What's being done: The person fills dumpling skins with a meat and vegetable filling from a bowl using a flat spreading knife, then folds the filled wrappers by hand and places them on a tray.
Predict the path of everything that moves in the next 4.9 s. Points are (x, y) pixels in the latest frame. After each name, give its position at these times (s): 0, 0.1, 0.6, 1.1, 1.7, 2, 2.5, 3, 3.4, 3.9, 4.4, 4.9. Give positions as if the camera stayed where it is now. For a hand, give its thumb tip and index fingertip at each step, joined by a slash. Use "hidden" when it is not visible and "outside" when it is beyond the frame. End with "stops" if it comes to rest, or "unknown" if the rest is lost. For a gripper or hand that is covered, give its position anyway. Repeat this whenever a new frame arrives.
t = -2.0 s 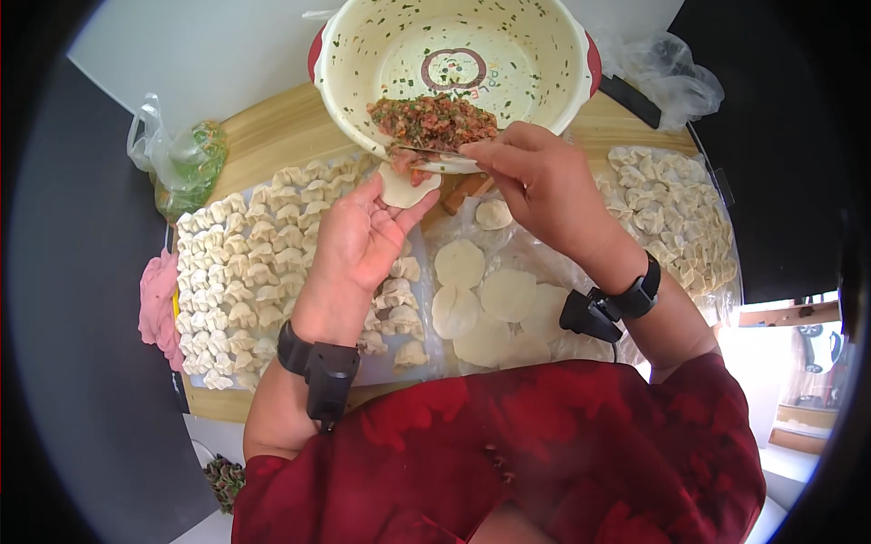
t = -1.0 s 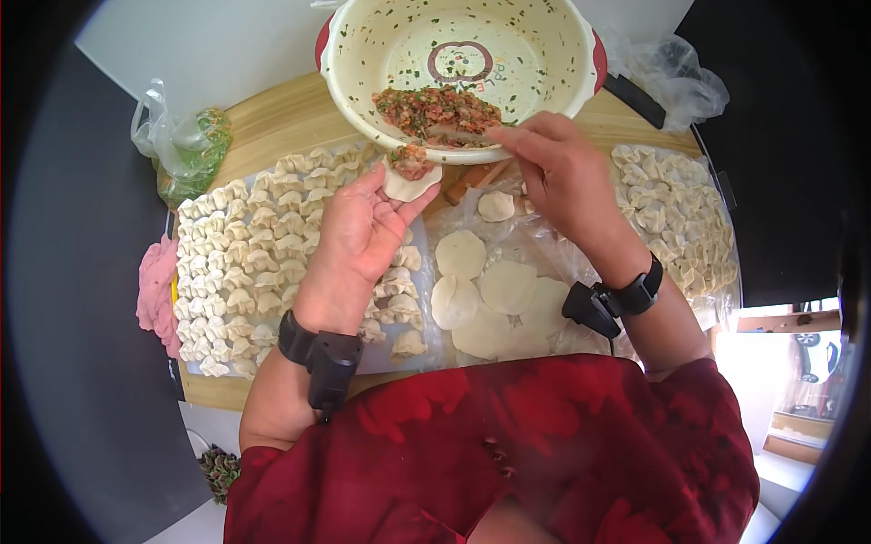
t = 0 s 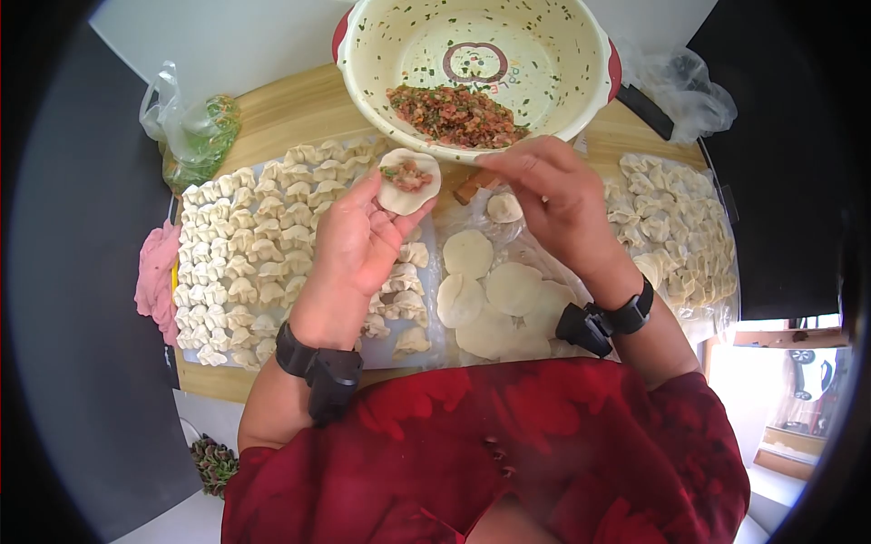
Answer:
flat metal spreading knife: (460, 158) (460, 140) (455, 141) (455, 151) (464, 135) (454, 145) (460, 140) (465, 147) (482, 108) (442, 180) (431, 217) (448, 240)
round dumpling wrapper: (408, 181) (407, 173) (409, 168) (417, 159) (419, 157) (430, 164) (437, 167) (443, 168) (437, 156) (449, 158) (450, 172) (446, 178)
left hand: (374, 167)/(402, 160) (372, 161)/(401, 155) (373, 157)/(403, 147) (378, 146)/(409, 137) (382, 140)/(410, 132) (392, 140)/(423, 135) (398, 139)/(431, 133) (399, 132)/(436, 129) (391, 125)/(427, 120) (399, 138)/(440, 122) (394, 150)/(438, 132) (388, 151)/(441, 140)
right hand: (513, 180)/(490, 163) (520, 166)/(504, 149) (523, 154)/(518, 144) (518, 167)/(515, 156) (527, 161)/(522, 144) (519, 161)/(513, 145) (539, 155)/(521, 134) (538, 153)/(521, 139) (546, 126)/(541, 116) (477, 200)/(477, 179) (480, 219)/(470, 198) (478, 222)/(464, 205)

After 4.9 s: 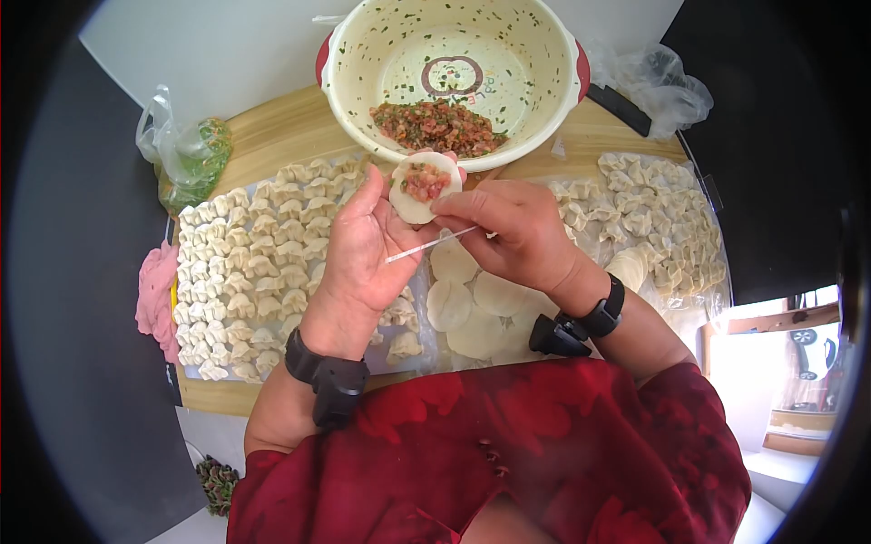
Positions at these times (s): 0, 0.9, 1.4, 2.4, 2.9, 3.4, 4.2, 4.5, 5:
flat metal spreading knife: (430, 245) (478, 132) (453, 139) (534, 196) (523, 202) (517, 219) (493, 245) (460, 224) (456, 127)
round dumpling wrapper: (426, 188) (430, 183) (441, 187) (535, 227) (526, 231) (524, 237) hidden hidden (529, 233)
round dumpling wrapper: (501, 292) (501, 292) (501, 292) (501, 292) (501, 292) (501, 292) (503, 293) (469, 265) (405, 213)
left hand: (371, 166)/(421, 152) (419, 173)/(426, 162) (432, 187)/(432, 166) (455, 235)/(458, 205) (437, 245)/(443, 226) (434, 252)/(441, 232) (443, 266)/(449, 246) (488, 283)/(486, 248) (390, 196)/(402, 187)
right hand: (458, 226)/(443, 211) (453, 190)/(472, 183) (457, 187)/(468, 178) (546, 231)/(549, 226) (546, 231)/(548, 224) (546, 236)/(550, 226) (513, 273)/(520, 259) (485, 265)/(486, 248) (498, 121)/(492, 117)

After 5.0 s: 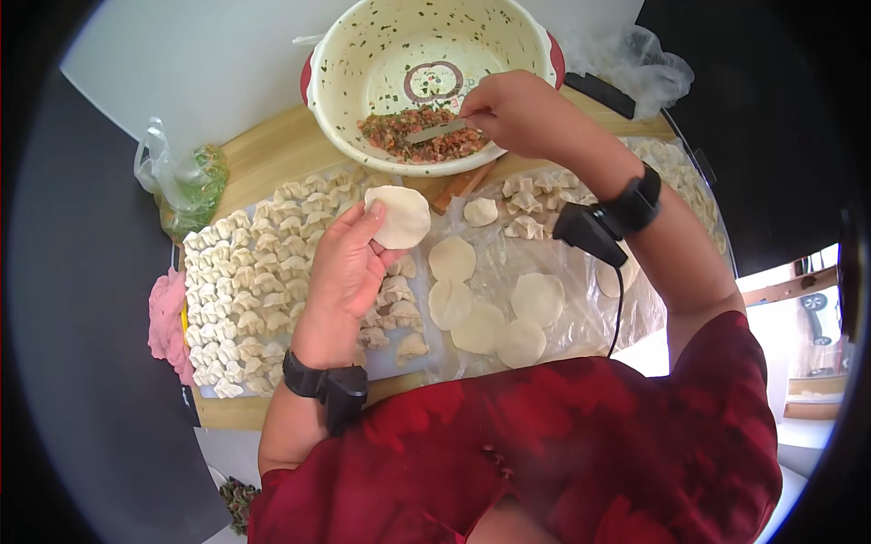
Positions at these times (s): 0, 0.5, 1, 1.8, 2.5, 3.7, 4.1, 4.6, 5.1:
flat metal spreading knife: (438, 131) (448, 139) (458, 146) (445, 145) (412, 174) (460, 149) (427, 178) (433, 155) (419, 192)
round dumpling wrapper: (397, 218) (405, 204) (410, 199) (399, 197) (389, 191) (406, 200) (405, 198) (401, 196) hidden
left hand: (381, 203)/(393, 194) (386, 192)/(403, 185) (384, 186)/(403, 178) (374, 184)/(392, 178) (358, 182)/(382, 171) (377, 189)/(401, 182) (372, 186)/(397, 177) (369, 186)/(394, 177) unknown
right hand: (478, 120)/(473, 117) (478, 136)/(471, 136) (485, 138)/(477, 137) (469, 138)/(459, 138) (474, 192)/(445, 174) (492, 141)/(483, 143) (491, 187)/(467, 173) (471, 151)/(464, 150) (484, 208)/(457, 188)

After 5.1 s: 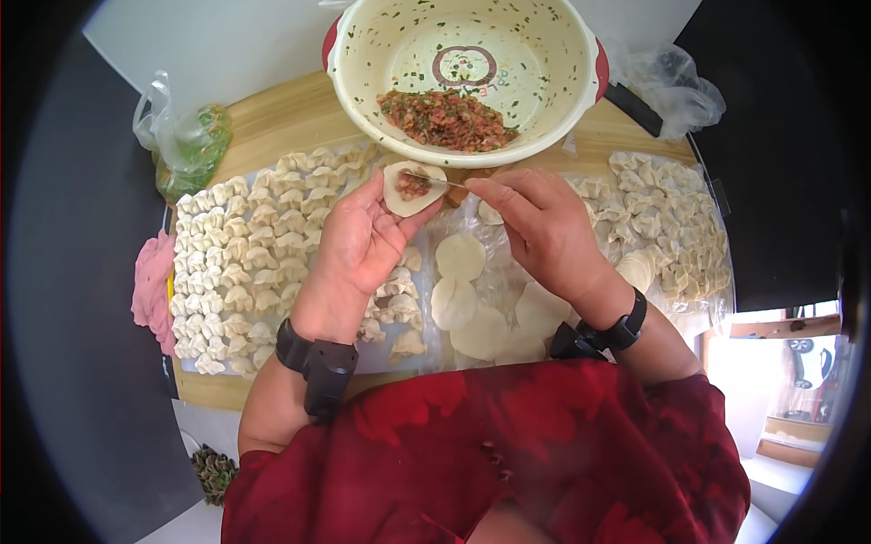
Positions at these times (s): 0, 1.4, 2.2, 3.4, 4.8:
flat metal spreading knife: (441, 182) (504, 269) (504, 207) (488, 228) (508, 273)
round dumpling wrapper: hidden (442, 257) (457, 246) (479, 249) (533, 273)
right hand: (508, 210)/(484, 185) (468, 262)/(474, 253) (473, 248)/(484, 239) (495, 242)/(499, 234) (538, 270)/(538, 260)

